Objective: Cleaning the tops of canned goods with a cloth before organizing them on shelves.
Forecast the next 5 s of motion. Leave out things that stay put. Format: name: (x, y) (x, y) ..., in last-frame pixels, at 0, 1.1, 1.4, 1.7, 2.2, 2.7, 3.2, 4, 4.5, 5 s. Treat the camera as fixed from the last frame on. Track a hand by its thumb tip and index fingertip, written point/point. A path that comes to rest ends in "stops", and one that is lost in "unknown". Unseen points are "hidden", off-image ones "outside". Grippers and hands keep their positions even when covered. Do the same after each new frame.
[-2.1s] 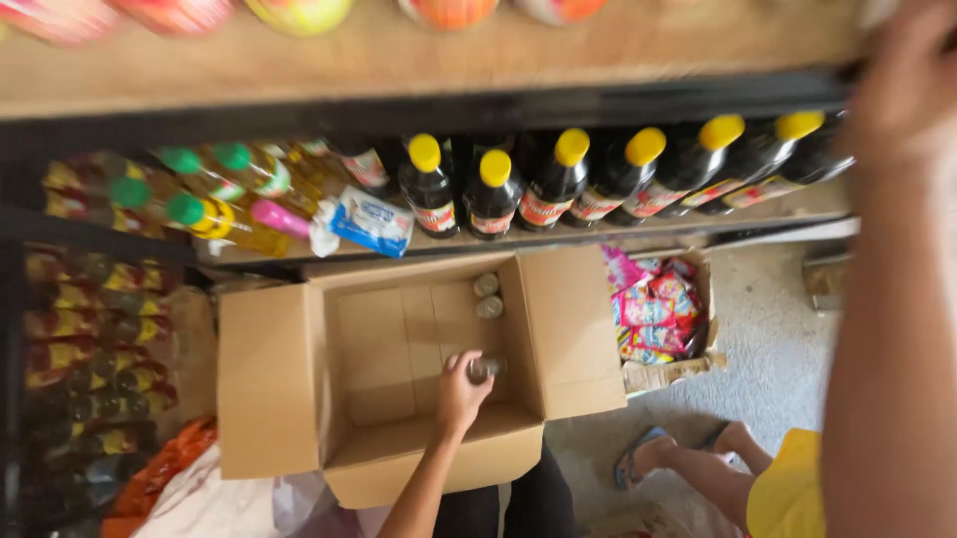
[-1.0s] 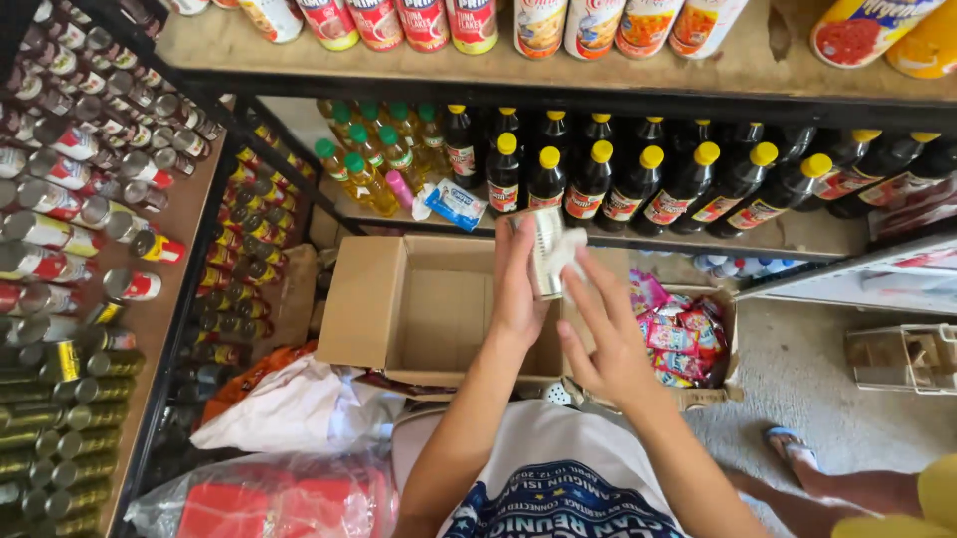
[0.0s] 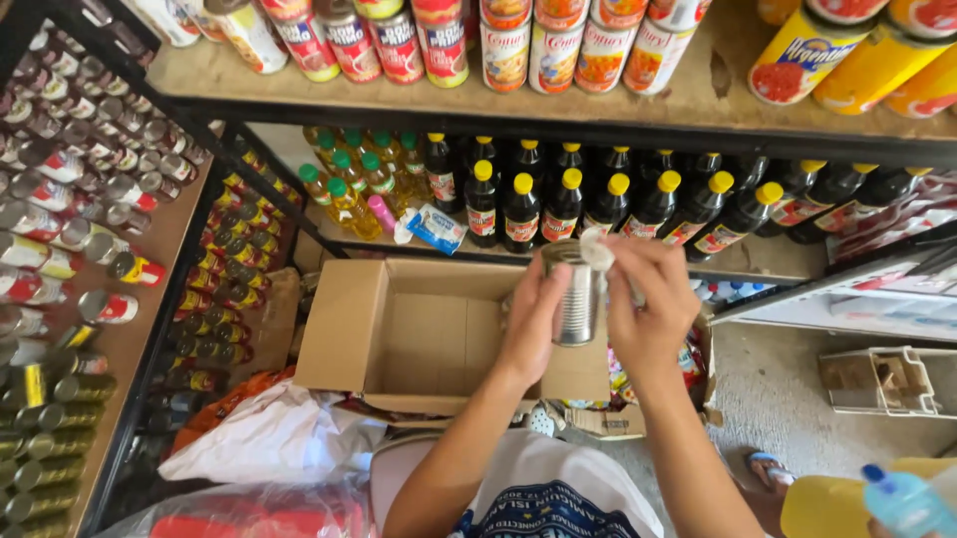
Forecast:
unlabeled silver can: (573, 294) (559, 280) (519, 266) (557, 300) (559, 285) (551, 268) (555, 278) (528, 278) (549, 279) (558, 285)
small white cloth: (595, 250) (560, 278) (529, 301) (563, 256) (578, 263) (565, 292) (564, 283) (550, 302) (557, 282) (571, 245)
left hand: (570, 263)/(571, 243) (554, 251)/(536, 224) (521, 253)/(516, 232) (542, 262)/(561, 257) (565, 259)/(556, 239) (557, 250)/(548, 231) (545, 258)/(548, 243) (535, 252)/(515, 227) (541, 248)/(540, 230) (544, 248)/(547, 226)
right hand: (612, 260)/(603, 249) (574, 293)/(563, 299) (543, 314)/(537, 315) (573, 280)/(568, 276) (581, 295)/(576, 298) (574, 310)/(572, 308) (578, 309)/(569, 310) (566, 321)/(559, 319) (567, 300)/(565, 296) (575, 273)/(570, 271)

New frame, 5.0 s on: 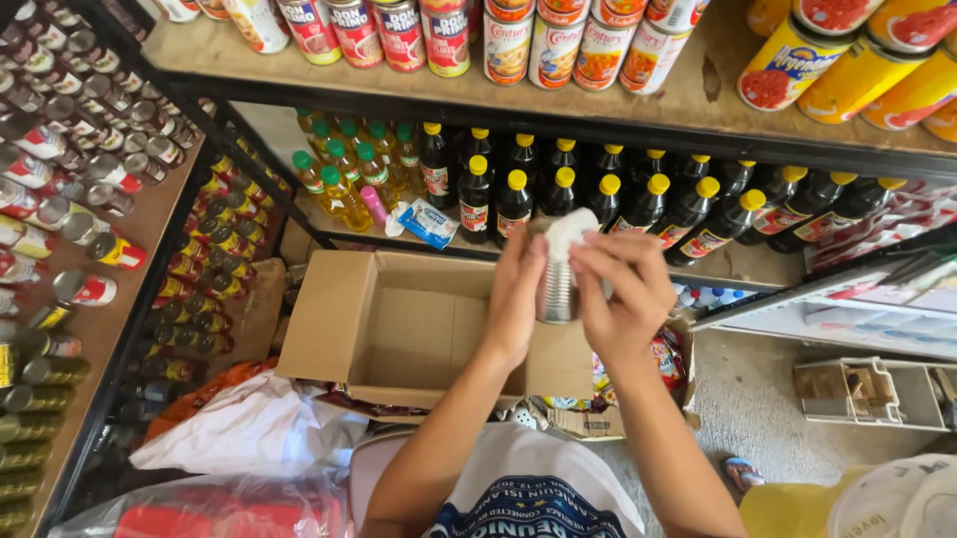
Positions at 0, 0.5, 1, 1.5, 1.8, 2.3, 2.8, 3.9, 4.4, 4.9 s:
unlabeled silver can: (555, 273) (540, 289) (547, 289) (542, 293) (517, 283) (553, 275) (535, 269) (545, 278) (533, 263) (536, 261)
small white cloth: (570, 233) (550, 248) (566, 277) (619, 222) (537, 299) (566, 245) (579, 272) (564, 271) (555, 267) (556, 268)
left hand: (544, 235)/(546, 216) (525, 250)/(534, 236) (552, 258)/(562, 249) (541, 257)/(561, 253) (516, 242)/(542, 231) (576, 296)/(552, 235) (560, 270)/(542, 233) (550, 274)/(556, 245) (531, 256)/(541, 230) (534, 259)/(542, 233)
right hand: (573, 261)/(568, 259) (559, 272)/(556, 274) (572, 299)/(573, 296) (612, 249)/(615, 249) (554, 318)/(543, 312) (593, 268)/(577, 258) (596, 277)/(586, 271) (549, 268)/(544, 262) (548, 280)/(548, 278) (547, 282)/(548, 279)

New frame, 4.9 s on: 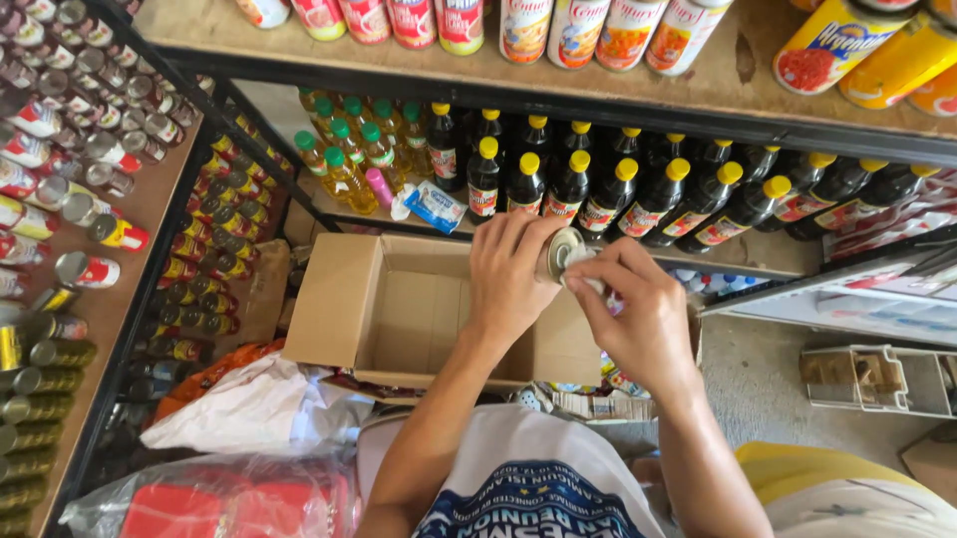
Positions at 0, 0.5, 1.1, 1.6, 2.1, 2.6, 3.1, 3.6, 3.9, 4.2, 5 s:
unlabeled silver can: (558, 254) (556, 256) (564, 271) (571, 264) (575, 265) (567, 264) (555, 264) (567, 277) (560, 265) (562, 268) (558, 260)
small white cloth: (580, 263) (583, 257) (582, 269) (586, 250) (588, 266) (582, 270) (573, 268) (568, 266) (585, 266) (605, 309) (620, 278)
left hand: (555, 250)/(565, 225) (551, 249)/(565, 224) (564, 262)/(574, 240) (575, 262)/(584, 237) (580, 264)/(585, 238) (573, 262)/(577, 235) (562, 260)/(561, 236) (577, 274)/(580, 244) (562, 261)/(568, 237) (567, 271)/(572, 242) (564, 259)/(563, 231)
right hand: (571, 277)/(571, 275) (580, 256)/(580, 257) (564, 271)/(564, 257) (590, 268)/(582, 257) (594, 279)/(583, 274) (581, 276)/(571, 261) (576, 273)/(570, 269) (575, 274)/(565, 271) (590, 273)/(583, 267) (567, 290)/(558, 288) (599, 261)/(587, 245)

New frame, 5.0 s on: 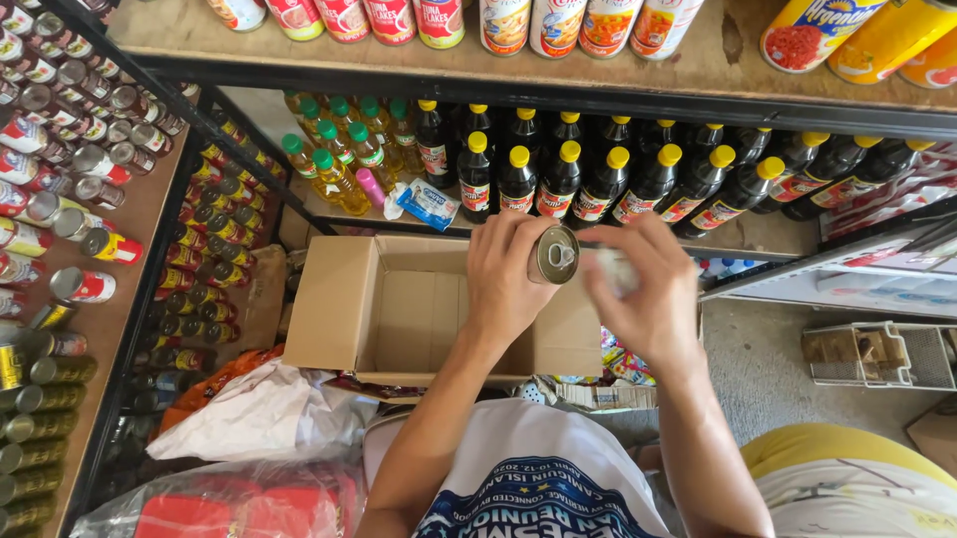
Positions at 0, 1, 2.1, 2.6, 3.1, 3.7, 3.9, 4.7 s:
unlabeled silver can: (552, 254) (507, 235) (526, 243) (521, 242) (518, 233) (517, 235) (511, 223) (513, 225)
small white cloth: (613, 269) (587, 258) (558, 247) (550, 251) (554, 254) (552, 244) (531, 264) (547, 238)
left hand: (558, 253)/(555, 225) (485, 212)/(507, 207) (507, 218)/(531, 230) (500, 212)/(522, 223) (497, 208)/(503, 215) (495, 205)/(502, 204) (489, 196)/(499, 193) (485, 201)/(492, 198)
right hand: (592, 254)/(579, 237) (610, 273)/(572, 234) (552, 256)/(547, 249) (549, 254)/(535, 265) (559, 255)/(548, 272) (557, 252)/(545, 268) (547, 269)/(533, 283) (548, 245)/(537, 258)

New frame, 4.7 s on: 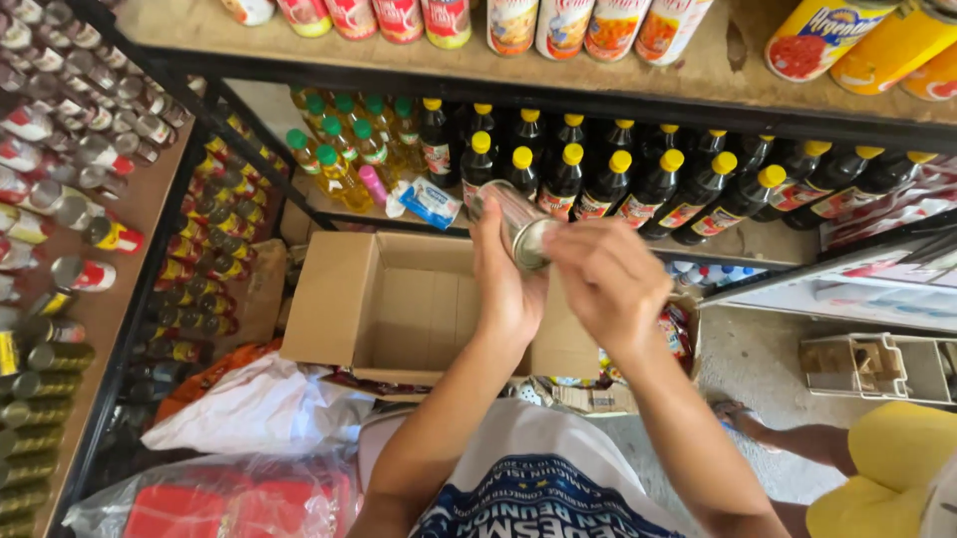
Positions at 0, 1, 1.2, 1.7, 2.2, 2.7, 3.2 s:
unlabeled silver can: (517, 224) (511, 226) (515, 226) (520, 221) (540, 231) (522, 212) outside
small white cloth: (550, 238) (541, 246) (540, 247) (542, 252) (575, 288) (566, 270) (725, 35)
left hand: (489, 199)/(497, 196) (488, 199)/(493, 205) (493, 201)/(495, 207) (496, 197)/(501, 199) (517, 206)/(524, 207) (520, 184)/(498, 179) outside
right hand: (551, 245)/(540, 257) (548, 250)/(538, 268) (544, 247)/(536, 266) (555, 251)/(545, 265) (551, 254)/(536, 266) (562, 264)/(552, 258) (718, 47)/(732, 23)

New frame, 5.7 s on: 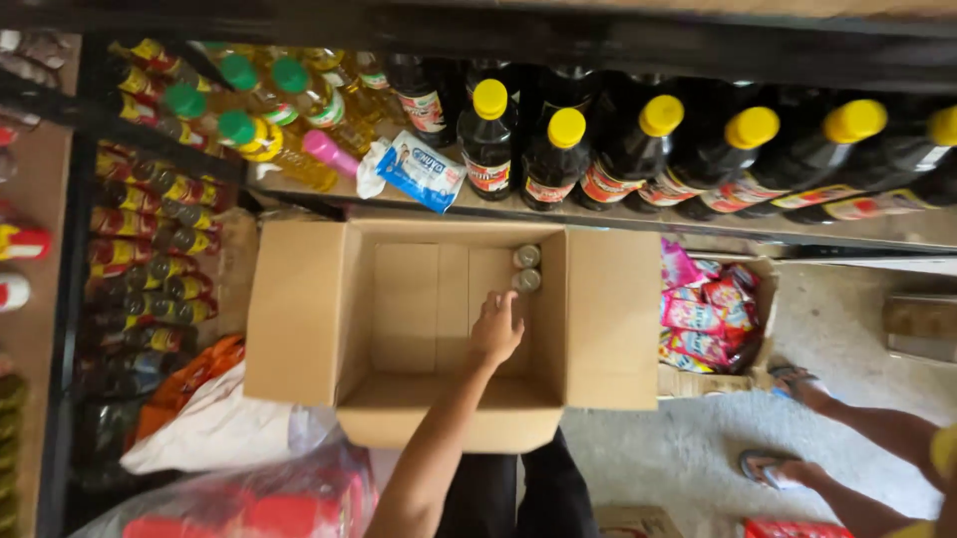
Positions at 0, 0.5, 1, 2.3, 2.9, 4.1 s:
small white cloth: hidden hidden hidden (831, 526) outside outside
white-labeled tuna can: (526, 279) (526, 279) (551, 259) (743, 452) outside outside
left hand: (521, 320)/(513, 295) (516, 273)/(512, 255) (573, 279)/(541, 257) (923, 514)/(686, 278) outside/(743, 460) outside/(635, 381)

